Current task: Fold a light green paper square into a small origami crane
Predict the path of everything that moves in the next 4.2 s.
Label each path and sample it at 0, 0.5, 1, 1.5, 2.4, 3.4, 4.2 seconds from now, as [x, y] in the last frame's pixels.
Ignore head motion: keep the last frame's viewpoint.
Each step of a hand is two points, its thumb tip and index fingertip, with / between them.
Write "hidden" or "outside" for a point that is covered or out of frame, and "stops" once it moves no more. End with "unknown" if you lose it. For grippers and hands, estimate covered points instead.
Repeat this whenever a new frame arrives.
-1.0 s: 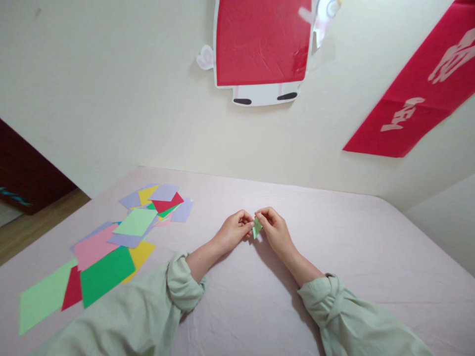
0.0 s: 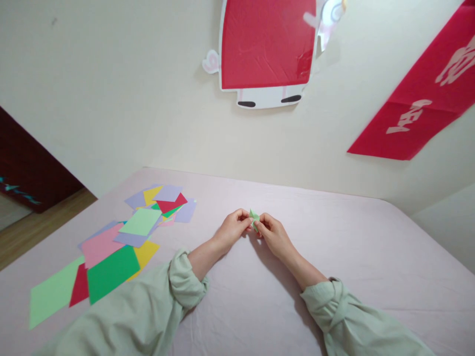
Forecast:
left hand: [256, 220]/[251, 221] [253, 215]/[244, 220] [247, 208]/[242, 218] [251, 210]/[247, 219] [256, 218]/[256, 223] [256, 219]/[254, 222] [254, 224]/[248, 219]
right hand: [254, 221]/[258, 229] [253, 224]/[257, 232] [251, 225]/[261, 237] [261, 218]/[266, 221] [260, 219]/[260, 222] stops

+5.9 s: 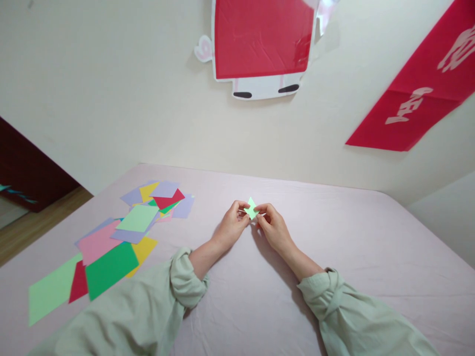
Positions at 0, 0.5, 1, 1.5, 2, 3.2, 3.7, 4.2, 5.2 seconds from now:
right hand: [259, 216]/[256, 212] [256, 216]/[255, 214] [256, 218]/[252, 218] [254, 220]/[253, 220] [255, 220]/[253, 221] [255, 220]/[253, 222] [254, 220]/[253, 222] [255, 220]/[254, 223] [259, 217]/[255, 213]

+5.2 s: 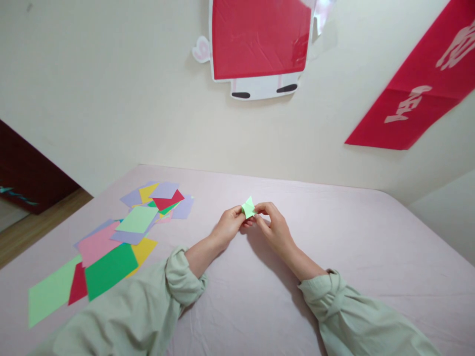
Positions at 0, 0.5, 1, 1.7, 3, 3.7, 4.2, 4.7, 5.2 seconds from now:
folded light green origami paper: [248, 208] [251, 210] [251, 216] stops
left hand: [252, 214]/[255, 214] [246, 218]/[248, 197] [243, 219]/[250, 218] [245, 219]/[248, 218] [248, 219]/[249, 218] [251, 219]/[253, 219] [250, 214]/[253, 218] [252, 217]/[253, 217] [252, 213]/[251, 211]

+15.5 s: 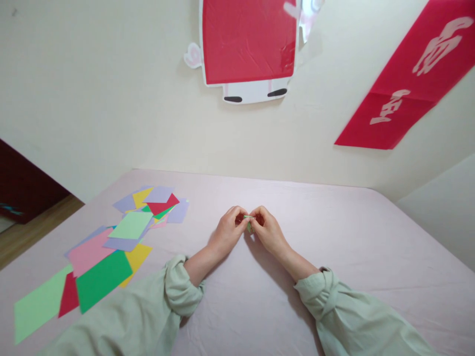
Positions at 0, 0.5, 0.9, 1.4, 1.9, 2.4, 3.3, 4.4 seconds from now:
left hand: [248, 220]/[248, 220] [245, 214]/[244, 221] [243, 213]/[244, 216] [245, 214]/[244, 216] [249, 215]/[242, 211] [251, 218]/[246, 216] [251, 215]/[249, 226] [259, 225]/[252, 232]
right hand: [251, 219]/[252, 220] [248, 218]/[250, 221] [247, 217]/[249, 215] [248, 217]/[249, 217] [250, 214]/[253, 218] [250, 213]/[253, 219] [254, 210]/[256, 220] [256, 209]/[259, 220]

